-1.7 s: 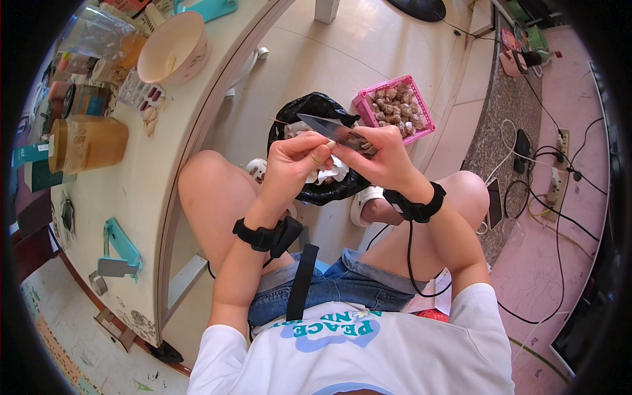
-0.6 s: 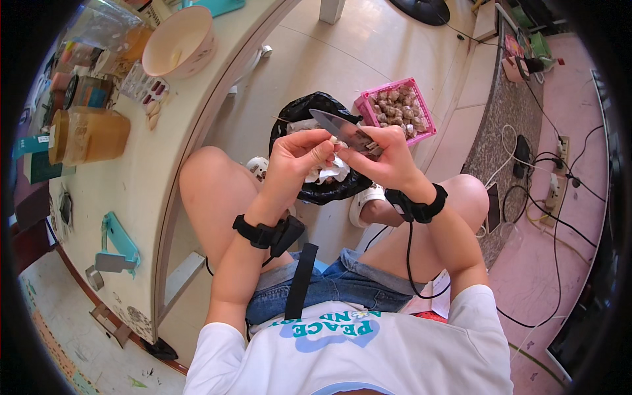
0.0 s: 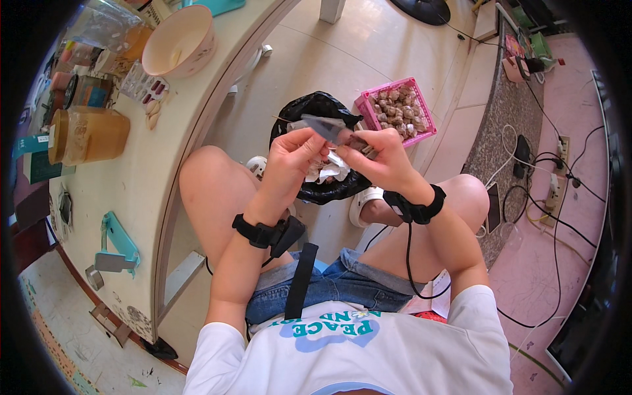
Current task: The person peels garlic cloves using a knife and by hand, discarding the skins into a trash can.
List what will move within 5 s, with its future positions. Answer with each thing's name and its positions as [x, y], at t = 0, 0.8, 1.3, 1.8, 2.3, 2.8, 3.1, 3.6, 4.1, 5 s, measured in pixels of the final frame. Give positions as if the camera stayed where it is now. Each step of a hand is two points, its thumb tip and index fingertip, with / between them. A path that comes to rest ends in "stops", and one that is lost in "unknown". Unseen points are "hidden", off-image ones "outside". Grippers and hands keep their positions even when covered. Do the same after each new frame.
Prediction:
left hand: [320, 135]/[331, 132] [333, 147]/[338, 148] [332, 147]/[337, 147] unknown
right hand: [342, 152]/[341, 147] [342, 153]/[342, 144] [342, 153]/[341, 141] [342, 156]/[343, 143] [343, 156]/[342, 141] [341, 156]/[343, 143] [341, 156]/[343, 145] [344, 154]/[341, 146] [343, 156]/[340, 148] [343, 145]/[344, 134]

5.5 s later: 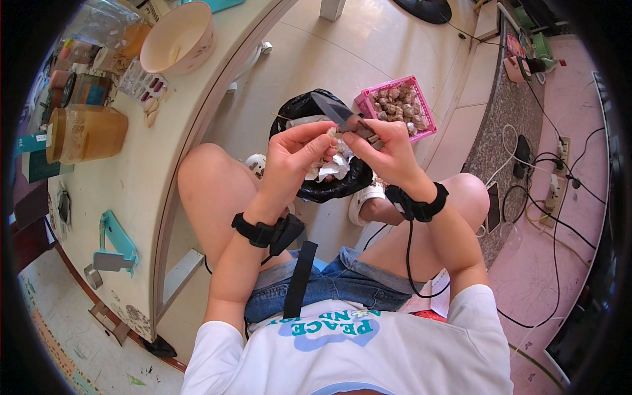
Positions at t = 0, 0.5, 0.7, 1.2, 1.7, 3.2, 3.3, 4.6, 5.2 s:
small kitchen knife: [347, 118] [362, 110] [345, 119] [342, 123] [339, 126] [343, 126] [342, 126] [341, 135] [338, 135]
small garlic clove: [332, 132] [340, 135] [329, 132] [331, 134] [330, 138] [334, 139] [334, 139] [332, 145] [331, 147]
left hand: [328, 139]/[334, 126] [335, 143]/[338, 127] [323, 137]/[330, 124] [320, 139]/[330, 126] [320, 139]/[330, 129] [320, 139]/[332, 131] [320, 140]/[332, 131] [321, 145]/[329, 140] [325, 147]/[336, 139]
right hand: [345, 141]/[344, 129] [344, 139]/[352, 140] [342, 140]/[345, 131] [338, 144]/[340, 132] [339, 147]/[337, 133] [340, 144]/[341, 132] [340, 145]/[341, 132] [339, 151]/[339, 140] [338, 154]/[339, 158]

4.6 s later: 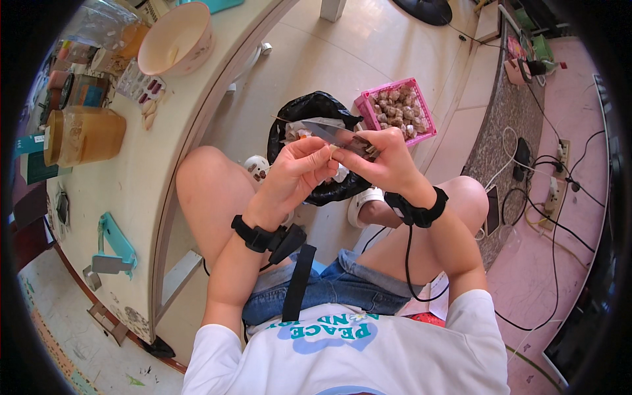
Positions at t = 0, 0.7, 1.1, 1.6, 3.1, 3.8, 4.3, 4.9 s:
small kitchen knife: [341, 138] [338, 138] [337, 137] [344, 132] [338, 131] [359, 116] [356, 112] [355, 110]
left hand: [320, 148]/[329, 143] [325, 150]/[336, 143] [326, 147]/[339, 137] [320, 143]/[330, 136] [315, 135]/[322, 127] [333, 147]/[334, 138] [335, 150]/[334, 139] [325, 141]/[328, 132]
right hand: [339, 155]/[339, 143] [338, 157]/[339, 162] [337, 157]/[341, 164] [342, 154]/[341, 144] [337, 150]/[344, 158] [349, 142]/[349, 135] [349, 140]/[352, 136] [347, 141]/[346, 136]

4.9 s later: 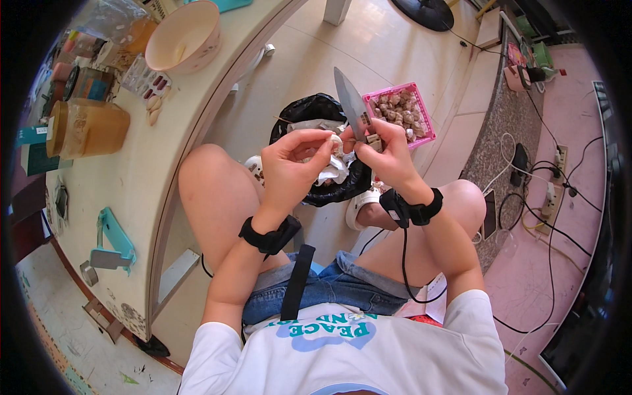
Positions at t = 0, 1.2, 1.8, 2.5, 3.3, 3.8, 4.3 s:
small kitchen knife: [357, 113] [359, 110] [340, 131] stops
right hand: [349, 143]/[348, 138] [343, 138]/[343, 141] [339, 152]/[347, 146] [341, 150]/[354, 148] [339, 149]/[361, 150] [341, 149]/[342, 147] [342, 148]/[340, 137]

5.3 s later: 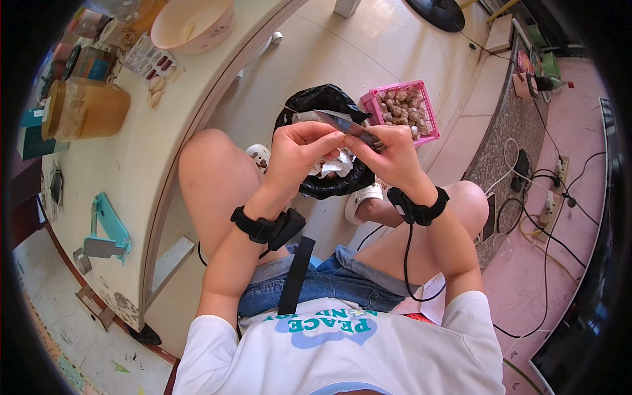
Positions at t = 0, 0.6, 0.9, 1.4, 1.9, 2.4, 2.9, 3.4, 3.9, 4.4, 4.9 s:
small kitchen knife: [352, 128] [353, 129] [353, 127] [355, 125] [354, 129] [372, 110] [388, 117] [400, 110] [407, 113] [402, 113] [397, 105]
small garlic clove: [345, 135] [346, 135] [345, 137] [347, 135] [345, 137] [344, 130] [365, 141] [375, 142] [382, 145] [382, 140] [162, 19]
left hand: [338, 135]/[343, 134] [339, 134]/[343, 134] [340, 137]/[346, 134] [340, 137]/[347, 133] [342, 140]/[346, 137] [342, 135]/[343, 120] [355, 149]/[366, 135] [371, 151]/[371, 148] [374, 149]/[378, 147] [376, 151]/[386, 134] [166, 21]/[161, 22]
right hand: [350, 143]/[349, 131] [350, 142]/[351, 132] [353, 142]/[355, 142] [353, 141]/[353, 134] [353, 142]/[353, 136] [361, 139]/[365, 152] [364, 146]/[367, 136] [379, 143]/[375, 140] [385, 147]/[383, 138] [384, 144]/[378, 149] [385, 134]/[377, 142]

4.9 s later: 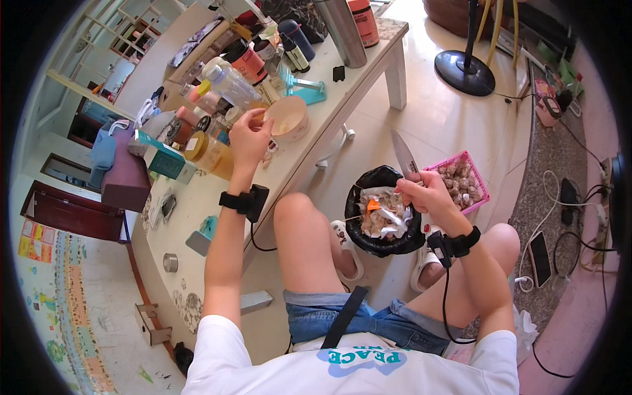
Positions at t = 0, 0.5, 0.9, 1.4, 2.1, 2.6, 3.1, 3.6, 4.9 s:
small kitchen knife: [407, 162] [406, 164] [411, 159] [414, 145] [399, 174] [393, 182] [390, 181] [396, 191] [393, 188]
unpeeled garlic clove: [267, 162] [268, 162] [264, 161] [398, 193] [384, 184] [386, 187] [381, 188] stops
left hand: [272, 119]/[269, 119] [269, 163]/[267, 160] [264, 160]/[262, 160] [379, 187]/[386, 180] [381, 182]/[385, 182] [382, 189]/[386, 186] [380, 190]/[381, 187] [382, 191]/[384, 190] [378, 189]/[386, 195]
right hand: [401, 182]/[400, 191] [399, 185]/[400, 193] [403, 179]/[403, 186] [419, 157]/[414, 170] [395, 190]/[400, 178] [390, 194]/[399, 187] [386, 195]/[390, 189] [388, 195]/[398, 192] [387, 199]/[392, 189]

